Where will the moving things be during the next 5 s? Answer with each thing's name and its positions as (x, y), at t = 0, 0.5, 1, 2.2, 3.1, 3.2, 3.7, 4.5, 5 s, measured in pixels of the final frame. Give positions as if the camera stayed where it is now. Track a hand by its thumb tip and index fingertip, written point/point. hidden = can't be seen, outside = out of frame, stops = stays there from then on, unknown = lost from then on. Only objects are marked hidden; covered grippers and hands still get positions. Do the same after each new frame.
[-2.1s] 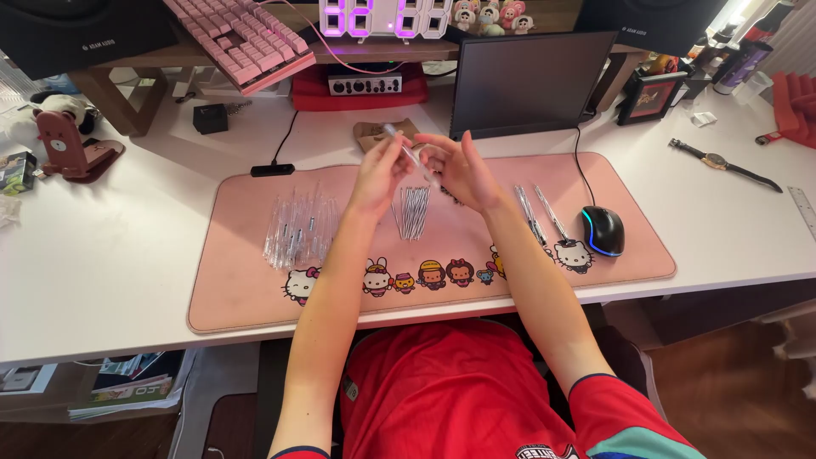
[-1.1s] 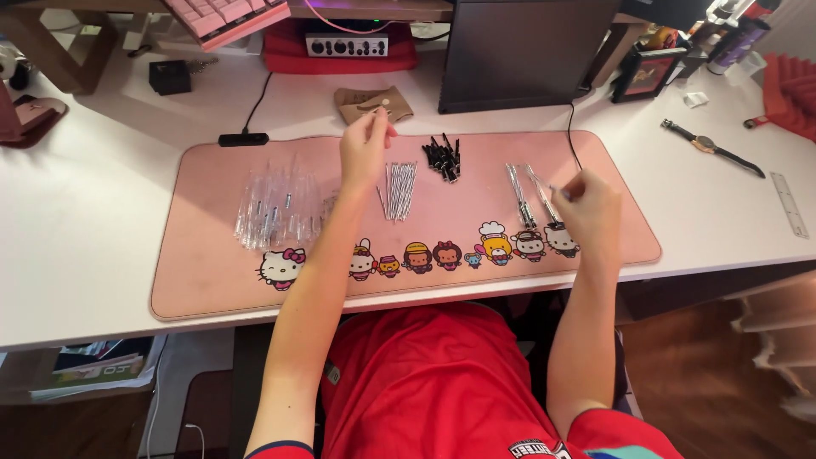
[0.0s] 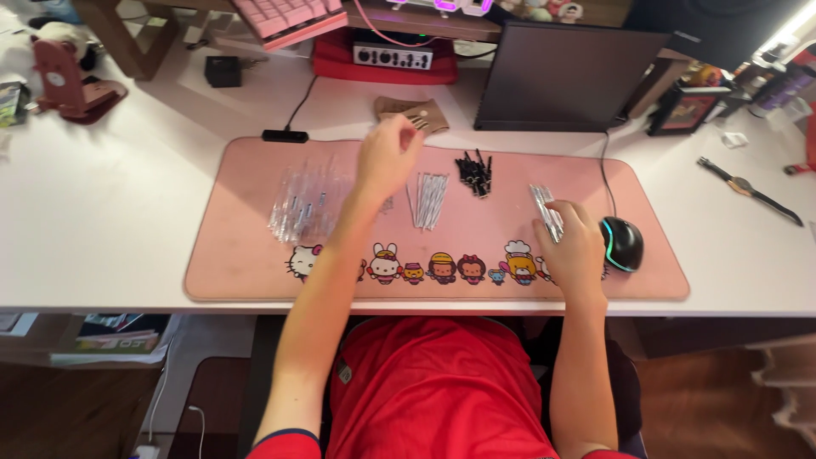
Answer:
brown patterned cloth: (413, 115) (413, 115) (399, 113) (429, 107) (426, 116) (427, 114) (423, 115) (432, 117) (432, 118)
clear empty pen barrel: hidden hidden hidden (435, 99) (439, 121) (440, 120) (434, 116) (439, 121) (439, 122)
left hand: (422, 136)/(415, 138) (302, 213)/(296, 202) (303, 227)/(300, 219) (422, 113)/(422, 120) (433, 143)/(426, 136) (432, 142)/(426, 135) (426, 137)/(420, 130) (429, 137)/(424, 134) (431, 138)/(426, 134)
right hand: (537, 224)/(548, 207) (493, 200)/(495, 192) (399, 136)/(404, 117) (440, 109)/(436, 106) (447, 106)/(440, 121) (449, 105)/(442, 118) (432, 110)/(427, 124) (439, 108)/(432, 119) (442, 111)/(435, 128)

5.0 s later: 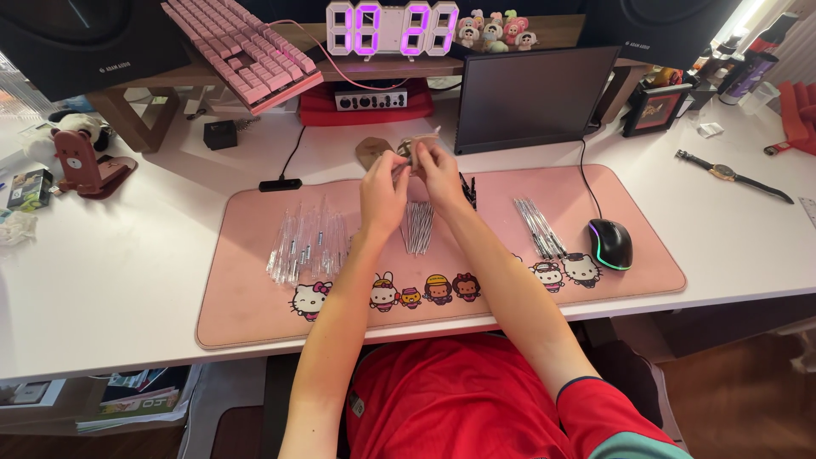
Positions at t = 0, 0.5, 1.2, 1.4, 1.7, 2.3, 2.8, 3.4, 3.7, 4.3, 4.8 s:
right hand: (417, 141)/(414, 158) (408, 145)/(406, 158) (413, 145)/(410, 156) (424, 135)/(418, 144) (425, 137)/(422, 148) (429, 136)/(424, 145) (436, 140)/(432, 141) (427, 136)/(424, 144) (439, 134)/(434, 144) (423, 137)/(418, 145) (425, 136)/(420, 143)

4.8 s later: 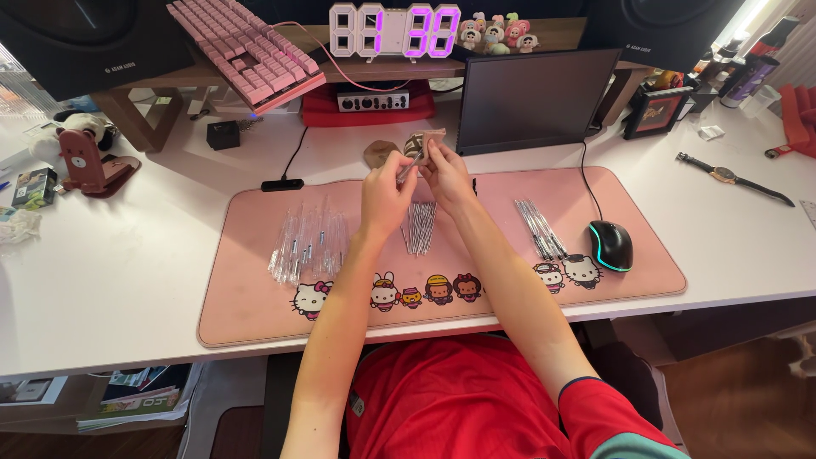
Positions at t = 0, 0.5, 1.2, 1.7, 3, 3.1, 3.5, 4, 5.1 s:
clear empty pen barrel: (420, 158) (421, 158) (422, 161) (421, 159) (425, 163) (424, 164) (422, 161) (424, 160) (374, 150)
left hand: (418, 169)/(413, 165) (422, 172)/(420, 166) (421, 169)/(418, 172) (421, 173)/(419, 170) (423, 180)/(421, 179) (424, 179)/(422, 179) (422, 178)/(422, 173) (422, 180)/(420, 181) (372, 146)/(385, 154)

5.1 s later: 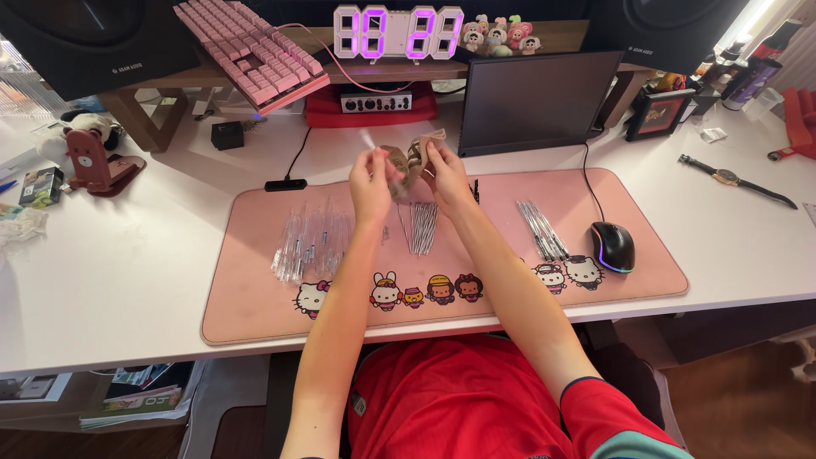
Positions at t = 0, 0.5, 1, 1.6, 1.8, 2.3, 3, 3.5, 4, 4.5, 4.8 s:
brown patterned cloth: (416, 159) (404, 154) (409, 153) (420, 146) (423, 146) (424, 147) (425, 148) (428, 148) (421, 148) (414, 151) (409, 155)
clear empty pen barrel: (377, 152) (409, 152) (413, 161) (414, 166) (417, 163) (417, 165) (417, 165) (417, 161) (414, 161) (414, 158) (415, 152)
left hand: (375, 148)/(388, 156) (411, 163)/(406, 171) (418, 171)/(407, 174) (420, 171)/(417, 179) (415, 167)/(420, 187) (415, 170)/(421, 189) (415, 172)/(420, 191) (409, 170)/(412, 192) (417, 171)/(418, 183) stops
right hand: (426, 141)/(419, 140) (415, 145)/(407, 157) (421, 143)/(411, 142) (433, 137)/(424, 144) (438, 136)/(427, 143) (440, 135)/(428, 139) (441, 135)/(430, 139) (443, 132)/(437, 146) (432, 137)/(427, 150) (424, 144)/(419, 153) (415, 148)/(411, 159)

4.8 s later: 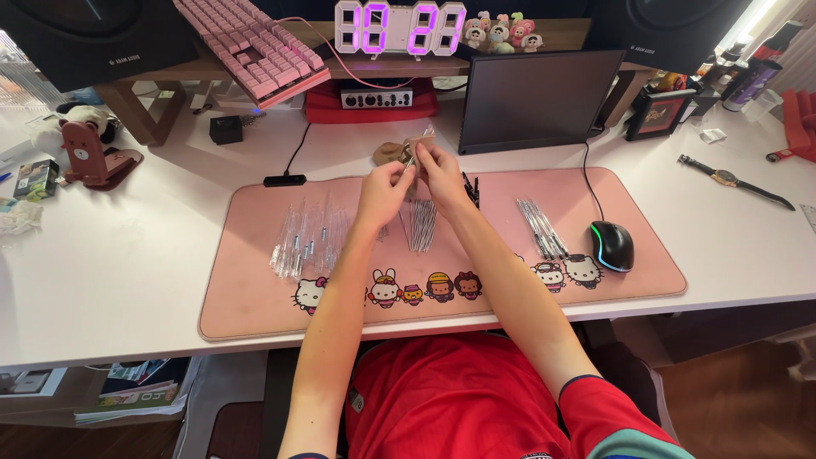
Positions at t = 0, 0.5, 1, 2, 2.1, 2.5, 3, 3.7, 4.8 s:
clear empty pen barrel: (416, 149) (422, 136) (428, 141) (425, 132) (427, 132) (429, 136) (432, 130) (426, 124) (427, 150)
left hand: (415, 169)/(414, 181) (409, 163)/(406, 171) (415, 171)/(407, 171) (413, 166)/(410, 163) (414, 165)/(411, 162) (416, 166)/(414, 165) (413, 158)/(415, 158) (416, 162)/(406, 160) (417, 172)/(416, 167)
right hand: (416, 145)/(411, 156) (414, 143)/(409, 158) (429, 140)/(420, 148) (414, 145)/(409, 153) (419, 138)/(412, 148) (424, 140)/(415, 144) (422, 141)/(416, 154) (416, 143)/(411, 162) (438, 132)/(430, 142)

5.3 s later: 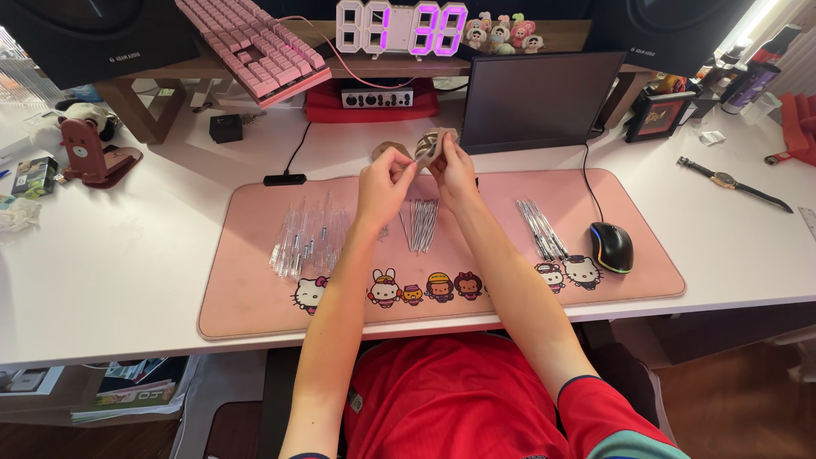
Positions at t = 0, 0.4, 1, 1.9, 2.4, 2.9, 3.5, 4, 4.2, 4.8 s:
brown patterned cloth: (428, 147) (432, 144) (427, 152) (422, 150) (412, 152) (416, 153) (409, 153) (429, 150) (417, 151) (429, 149)
left hand: (413, 168)/(411, 167) (412, 165)/(413, 176) (396, 144)/(403, 152) (404, 154)/(412, 148) (412, 163)/(401, 162) (417, 170)/(409, 168) (410, 165)/(405, 166) (415, 164)/(417, 166) stops
right hand: (445, 133)/(434, 135) (451, 131)/(440, 135) (444, 130)/(437, 140) (427, 134)/(421, 147) (410, 145)/(413, 160) (423, 139)/(420, 156) (414, 144)/(410, 150) (444, 135)/(439, 140) (425, 139)/(420, 147) (442, 134)/(435, 138)

